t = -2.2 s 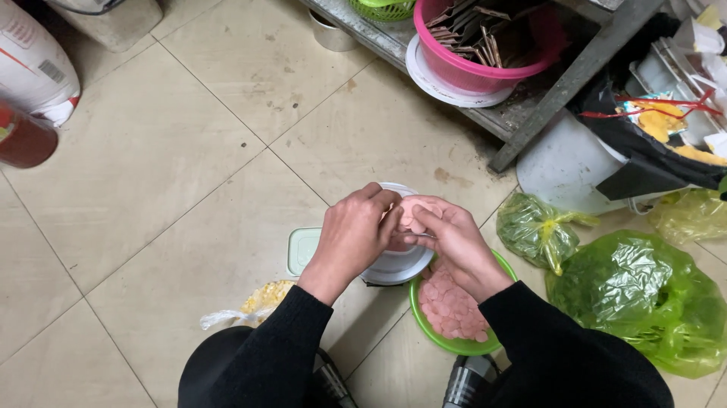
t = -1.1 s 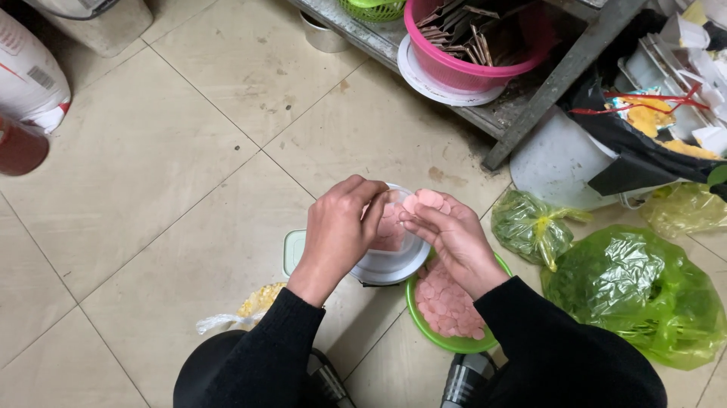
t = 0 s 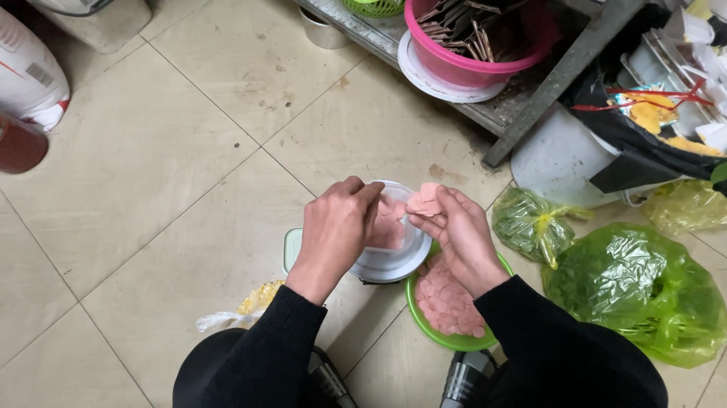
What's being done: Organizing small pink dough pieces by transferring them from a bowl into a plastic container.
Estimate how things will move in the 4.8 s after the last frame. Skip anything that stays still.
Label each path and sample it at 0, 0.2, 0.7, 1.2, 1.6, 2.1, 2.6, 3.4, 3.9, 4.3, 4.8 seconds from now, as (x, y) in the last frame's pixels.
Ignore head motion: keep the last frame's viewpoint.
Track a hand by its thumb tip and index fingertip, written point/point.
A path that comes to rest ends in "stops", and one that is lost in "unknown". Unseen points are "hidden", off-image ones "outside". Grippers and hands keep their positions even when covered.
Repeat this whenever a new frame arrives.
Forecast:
handful of pink dough pieces: (424, 202) (412, 207) (408, 217) (411, 211) (405, 224) (415, 214) (397, 227) (417, 207) (403, 226) (410, 222) (410, 216)
left hand: (371, 199)/(379, 191) (373, 197)/(382, 187) (388, 211)/(389, 209) (376, 199)/(384, 197) (387, 208)/(389, 212) (387, 200)/(386, 204) (380, 212)/(391, 204) (370, 199)/(375, 194) (389, 222)/(391, 213) (399, 209)/(403, 212) (363, 201)/(369, 195)
right hand: (444, 189)/(429, 189) (430, 196)/(417, 196) (413, 199)/(400, 203) (420, 196)/(410, 200) (409, 207)/(396, 208) (424, 197)/(410, 200) (404, 219)/(390, 213) (434, 193)/(419, 193) (411, 210)/(392, 204) (417, 199)/(399, 204) (417, 200)/(403, 203)

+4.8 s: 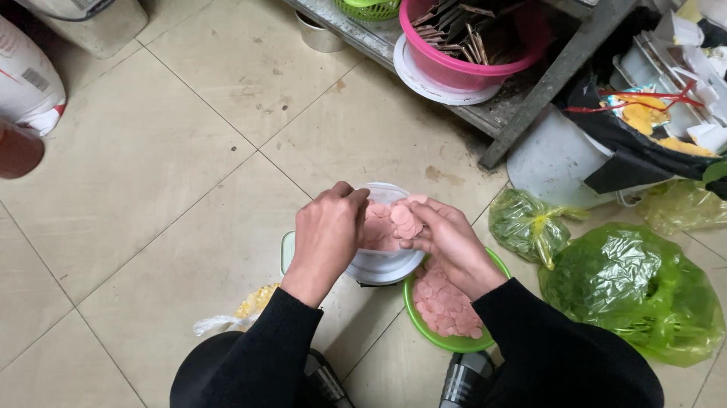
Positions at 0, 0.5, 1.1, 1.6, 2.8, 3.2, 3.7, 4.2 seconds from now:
handful of pink dough pieces: (407, 218) (395, 230) (432, 183) (423, 194) (429, 203) (403, 215) (413, 207) (401, 214)
left hand: (360, 204)/(366, 197) (387, 217)/(389, 214) (355, 213)/(362, 199) (396, 197)/(403, 178) (369, 205)/(380, 202) (386, 219)/(391, 201) (375, 204)/(381, 203) (388, 210)/(393, 207)
right hand: (413, 202)/(400, 205) (396, 222)/(386, 219) (444, 175)/(437, 161) (431, 197)/(423, 174) (436, 208)/(432, 185) (411, 219)/(404, 204) (420, 208)/(412, 195) (409, 210)/(399, 197)

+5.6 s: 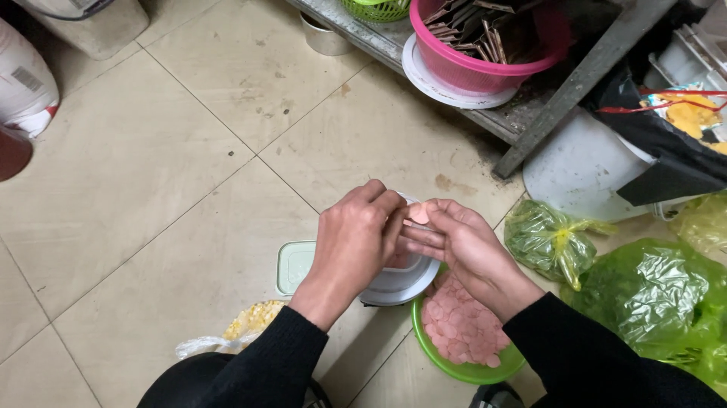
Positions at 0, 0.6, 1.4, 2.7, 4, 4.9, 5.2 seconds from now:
handful of pink dough pieces: (418, 213) (416, 216) (440, 202) hidden hidden hidden hidden
handful of pink dough pieces: hidden hidden hidden hidden (488, 300) (502, 246) (450, 236)
left hand: (399, 210)/(397, 212) (400, 215)/(402, 213) (381, 208)/(390, 202) (410, 215)/(412, 214) (398, 236)/(407, 234) (420, 236)/(425, 229) (415, 226)/(413, 205)
right hand: (433, 205)/(422, 208) (426, 211)/(417, 209) (454, 201)/(441, 194) (506, 240)/(503, 232) (490, 302)/(484, 295) (506, 225)/(493, 225) (453, 218)/(437, 210)

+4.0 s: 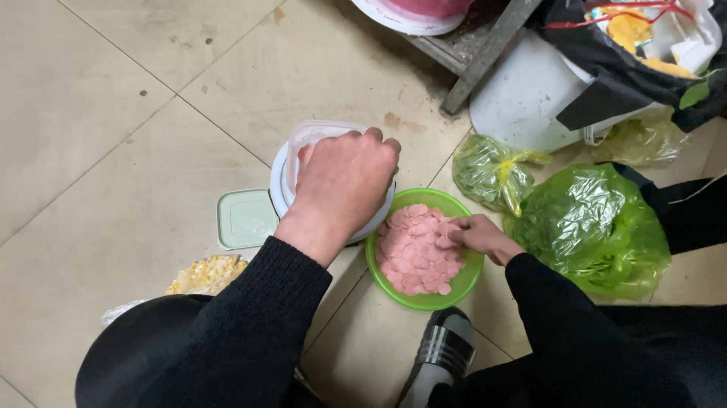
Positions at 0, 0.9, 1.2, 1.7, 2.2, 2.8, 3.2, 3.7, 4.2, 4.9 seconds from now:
handful of pink dough pieces: (450, 236) (470, 175) (422, 160) (415, 166) (398, 155) (402, 157) (395, 154) (387, 171) (389, 151) (385, 157)
left hand: (366, 165)/(375, 164) (392, 160)/(397, 153) (389, 141)/(385, 121) (342, 134)/(345, 135) (322, 147)/(331, 137) (356, 137)/(358, 131) (352, 141)/(359, 131) (375, 153)/(374, 148) (370, 131)/(382, 121) (368, 144)/(372, 131)
right hand: (452, 238)/(445, 231) (473, 152)/(460, 153) (426, 139)/(407, 133) (422, 133)/(400, 133) (409, 150)/(398, 123) (405, 129)/(391, 124) (425, 106)/(379, 128) (407, 117)/(366, 144) (396, 135)/(379, 126) (384, 143)/(376, 138)

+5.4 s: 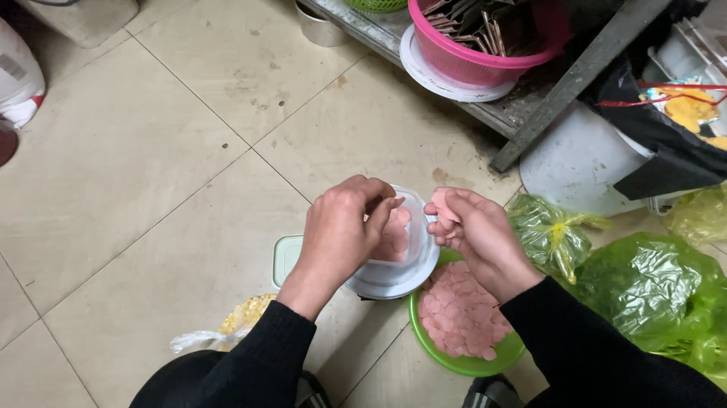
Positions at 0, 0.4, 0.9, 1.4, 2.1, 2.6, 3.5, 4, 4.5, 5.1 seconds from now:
handful of pink dough pieces: (444, 211) (414, 220) (415, 225) (444, 203) (416, 223) (427, 218) (424, 223) (422, 220) (411, 227) (430, 216)
left hand: (390, 205)/(392, 204) (389, 205)/(398, 190) (392, 212)/(384, 222) (388, 198)/(392, 201) (397, 211)/(406, 191) (387, 198)/(386, 194) (389, 197)/(392, 198) (388, 202)/(398, 193) (392, 204)/(400, 201) (378, 198)/(390, 188)
right hand: (453, 195)/(440, 193) (420, 216)/(415, 202) (420, 209)/(405, 207) (455, 186)/(440, 182) (419, 214)/(407, 203) (434, 204)/(422, 197) (430, 204)/(422, 201) (425, 213)/(416, 200) (416, 216)/(405, 209) (439, 202)/(429, 200)

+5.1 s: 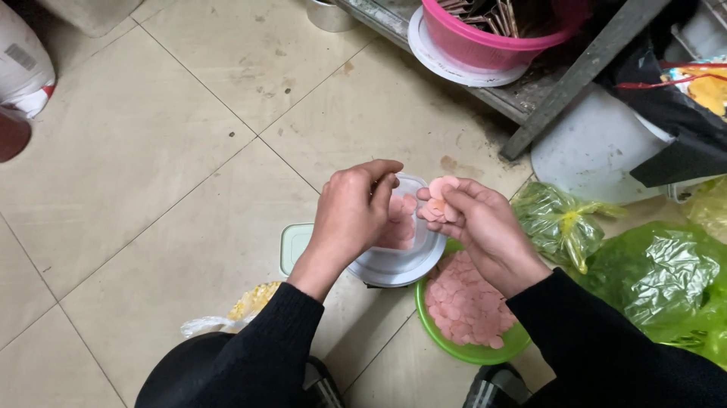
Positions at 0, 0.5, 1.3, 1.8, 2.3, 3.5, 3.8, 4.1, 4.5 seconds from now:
handful of pink dough pieces: (440, 201) (430, 206) (434, 202) (442, 196) (432, 203) (421, 214) (427, 204) stops
left hand: (386, 181)/(399, 171) (408, 197)/(409, 176) (398, 176)/(395, 179) (388, 177)/(392, 181) (409, 194)/(413, 189) (395, 195)/(398, 193) (383, 184)/(388, 182) (409, 201)/(415, 186) (408, 206)/(410, 211)
right hand: (449, 186)/(439, 184) (441, 187)/(427, 185) (446, 187)/(431, 186) (447, 187)/(439, 181) (434, 192)/(429, 182) (427, 195)/(411, 192) (446, 188)/(426, 184) (448, 196)/(426, 177) (429, 212)/(413, 184)

